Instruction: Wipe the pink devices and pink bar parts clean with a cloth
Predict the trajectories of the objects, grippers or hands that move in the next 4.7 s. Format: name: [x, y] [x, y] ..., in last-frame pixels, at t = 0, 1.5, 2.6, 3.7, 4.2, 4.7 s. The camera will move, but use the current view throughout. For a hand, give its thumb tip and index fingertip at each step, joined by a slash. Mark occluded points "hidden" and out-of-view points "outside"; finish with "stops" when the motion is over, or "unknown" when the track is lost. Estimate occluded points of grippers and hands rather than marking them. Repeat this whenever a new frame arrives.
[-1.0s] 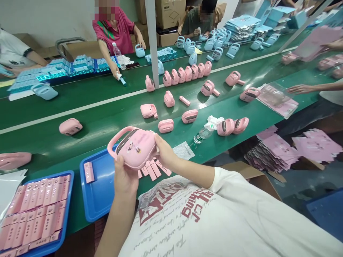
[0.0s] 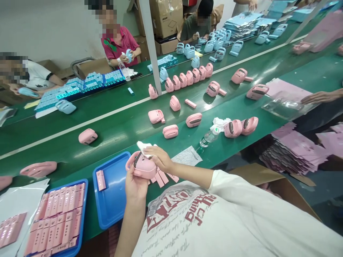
white wiping cloth: [145, 148] [178, 160] [142, 143] [147, 148] [158, 158] [156, 164]
pink device with handle: [143, 166] [110, 137] [116, 133] stops
pink device with handle: [88, 136] [88, 136] [89, 152] [139, 171] [139, 171] hidden
pink bar part: hidden [175, 159] [126, 133] stops
left hand: [135, 162]/[135, 155] [106, 134]/[106, 134] [99, 158]/[71, 153] [142, 185]/[124, 166] [128, 183]/[134, 161] unknown
right hand: [153, 161]/[142, 158] [172, 160]/[173, 159] [139, 136]/[139, 138] [149, 142]/[147, 144] [160, 161]/[142, 156] [157, 161]/[143, 159]

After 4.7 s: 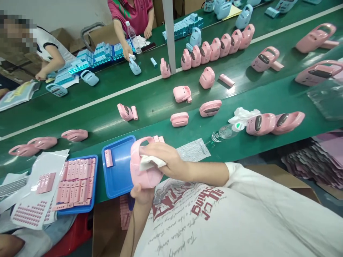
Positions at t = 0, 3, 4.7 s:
white wiping cloth: [150, 163] [177, 154] [151, 135]
pink device with handle: hidden [146, 157] [107, 119]
right hand: [152, 160]/[137, 155] [165, 155]/[155, 142] [149, 141]/[149, 139]

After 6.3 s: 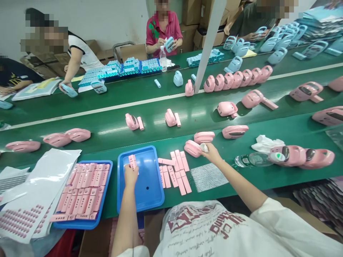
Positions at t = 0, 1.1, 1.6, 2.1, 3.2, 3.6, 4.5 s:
white wiping cloth: [204, 148] [240, 168] [203, 159] [194, 173] [212, 169] [204, 179] [215, 168]
pink bar part: [133, 164] hidden [198, 181] [187, 162] [200, 179] [193, 184] [176, 183]
right hand: [199, 149]/[202, 147] [242, 162]/[231, 159] [204, 158]/[193, 163] [195, 187]/[183, 183] [216, 158]/[207, 162] [206, 169]/[198, 172] [173, 183]/[170, 172]

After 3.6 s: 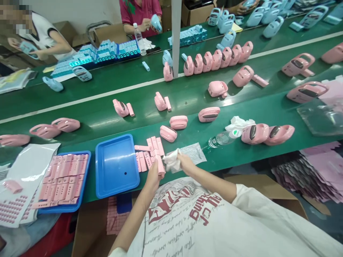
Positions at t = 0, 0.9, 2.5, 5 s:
white wiping cloth: [172, 161] [187, 148] stops
pink bar part: [160, 166] [150, 167] hidden hidden
empty blue tray: [117, 166] [117, 166] [71, 248] [68, 164]
blue tray of pink bars: [64, 180] [64, 180] [64, 180] [115, 165]
left hand: [159, 158]/[162, 164] [155, 171]/[150, 168] outside unknown
right hand: [174, 151]/[168, 156] [147, 167]/[147, 158] [134, 155]/[134, 152] [139, 160]/[140, 163]

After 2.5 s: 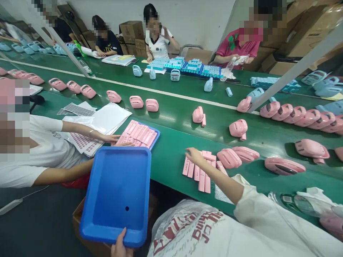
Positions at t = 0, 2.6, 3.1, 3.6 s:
empty blue tray: [118, 195] [136, 130] stops
blue tray of pink bars: [138, 136] [167, 153] [159, 154] [152, 156]
right hand: [186, 154]/[185, 151] [188, 161]/[188, 165] [210, 157]/[208, 155] [231, 180]/[233, 174]

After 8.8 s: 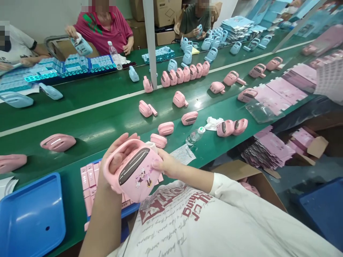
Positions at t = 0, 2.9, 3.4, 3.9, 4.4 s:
white wiping cloth: [152, 146] [129, 180] [154, 144] [158, 141] [150, 140]
pink device with handle: [135, 170] [137, 154] [135, 166] [139, 160] [132, 158]
left hand: [123, 151]/[127, 135] [124, 156]/[145, 161] [121, 167]/[140, 157] [136, 171]/[128, 155] [113, 154]/[116, 149]
right hand: [151, 164]/[144, 157] [141, 191]/[131, 198] [158, 156]/[141, 152] [152, 149]/[144, 145] [155, 145]/[145, 143]

